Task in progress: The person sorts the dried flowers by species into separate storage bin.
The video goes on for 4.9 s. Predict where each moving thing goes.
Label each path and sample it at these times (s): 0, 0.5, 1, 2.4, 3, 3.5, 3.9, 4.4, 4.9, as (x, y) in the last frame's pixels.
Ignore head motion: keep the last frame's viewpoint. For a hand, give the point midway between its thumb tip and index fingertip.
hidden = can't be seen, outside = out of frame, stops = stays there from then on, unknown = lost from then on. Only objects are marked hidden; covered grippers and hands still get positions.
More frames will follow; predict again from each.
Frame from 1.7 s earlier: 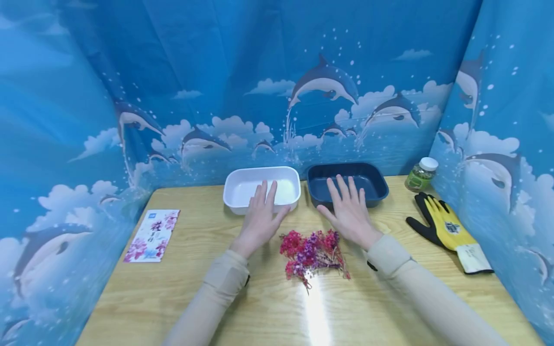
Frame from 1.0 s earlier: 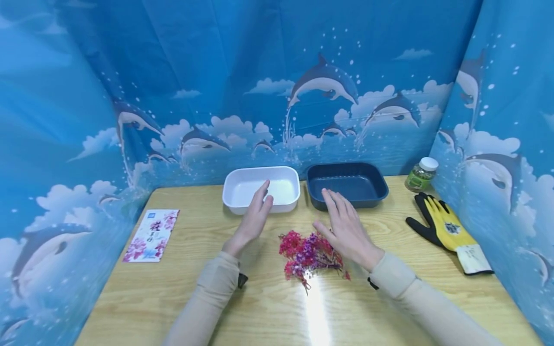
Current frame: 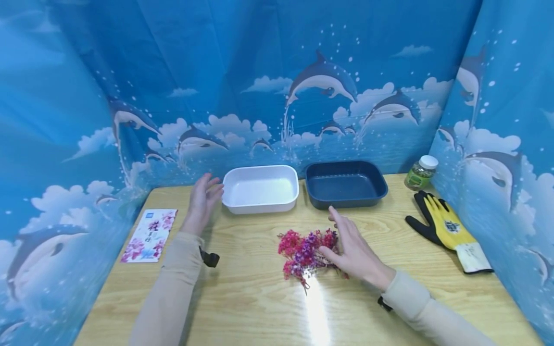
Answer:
purple dried flower sprig: (307, 249) (307, 249) (310, 246) (322, 237) (322, 234) (322, 231) (323, 229) (326, 224) (333, 218)
purple dried flower sprig: (300, 262) (300, 262) (303, 259) (319, 249) (310, 241) (313, 240) (310, 241) (310, 274) (310, 270)
left hand: (208, 175) (218, 190) (224, 193) stops
right hand: (324, 228) (320, 257) (316, 254) (326, 239) (325, 236) (328, 232) (329, 232) (332, 229) (338, 223)

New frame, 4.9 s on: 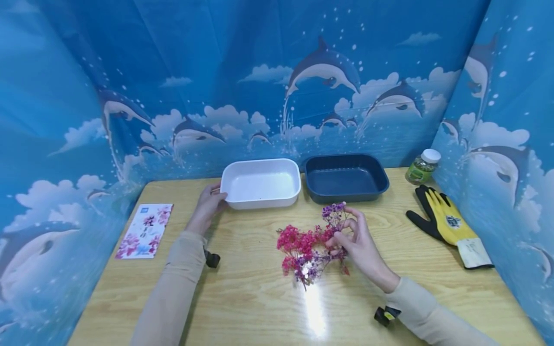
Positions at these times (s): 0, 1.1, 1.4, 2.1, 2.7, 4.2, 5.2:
purple dried flower sprig: (334, 214) (332, 213) (328, 207) (308, 200) (291, 183) (250, 182) (258, 186)
purple dried flower sprig: (310, 267) (320, 276) stops
right hand: (338, 220) (336, 220) (334, 218) (314, 196) (296, 180) (251, 179) (259, 177)

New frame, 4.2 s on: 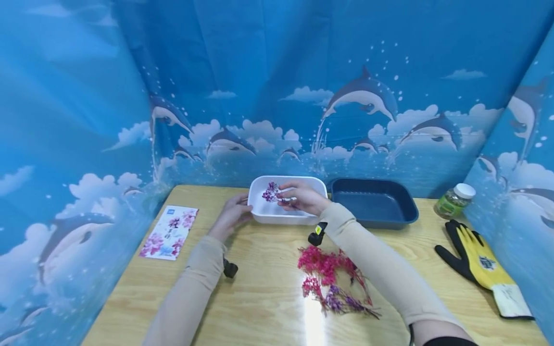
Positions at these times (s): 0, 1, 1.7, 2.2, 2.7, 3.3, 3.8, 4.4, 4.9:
purple dried flower sprig: (342, 302) (342, 302) (342, 302) (342, 302) (342, 302) (337, 300) (334, 303) (339, 297) (347, 269)
right hand: (279, 191) (287, 190) (327, 199) (347, 235) (344, 283) (338, 302) (337, 300) (339, 295) (343, 269)

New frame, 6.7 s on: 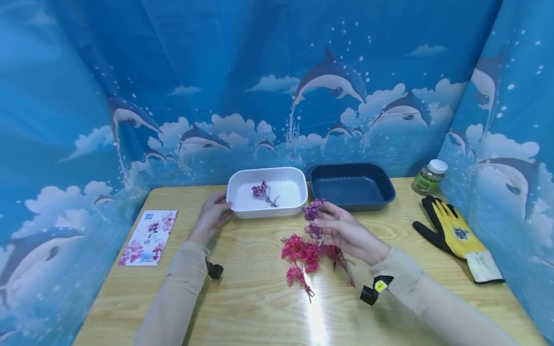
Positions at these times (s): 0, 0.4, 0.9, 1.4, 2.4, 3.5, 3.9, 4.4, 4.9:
purple dried flower sprig: (314, 218) (311, 212) (304, 205) (296, 198) (280, 189) (260, 183) (254, 184) (244, 193) (244, 193)
right hand: (318, 211) (315, 206) (305, 199) (295, 192) (281, 184) (261, 176) (257, 175) (257, 177) (272, 169)

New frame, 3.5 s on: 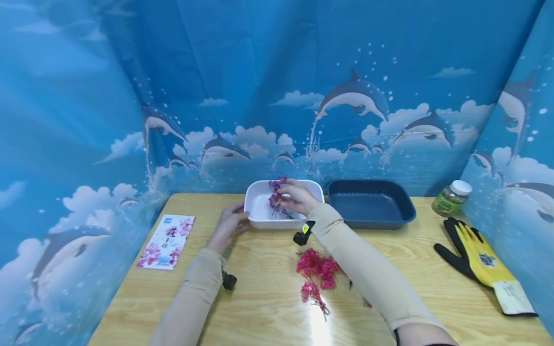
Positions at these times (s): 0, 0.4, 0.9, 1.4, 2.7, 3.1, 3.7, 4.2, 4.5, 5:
purple dried flower sprig: (278, 193) (272, 194) (261, 202) stops
small purple dried flower sprig: hidden hidden hidden hidden (358, 263) (358, 263) (356, 264) (351, 256) (354, 249) (354, 247)
right hand: (279, 186) (275, 185) (275, 187) (291, 180) (345, 232) (357, 250) (355, 266) (352, 258) (356, 249) (347, 249)

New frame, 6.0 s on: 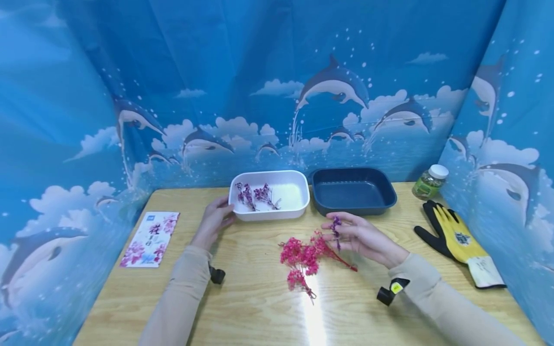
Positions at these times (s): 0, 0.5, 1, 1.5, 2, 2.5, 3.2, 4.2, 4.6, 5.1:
small purple dried flower sprig: (336, 228) (331, 225) (326, 213) (319, 204) (309, 194) (304, 182) (296, 180) (283, 202) stops
right hand: (331, 221) (329, 218) (324, 209) (317, 198) (312, 187) (304, 178) (292, 178) (290, 178) (330, 170) (387, 170)

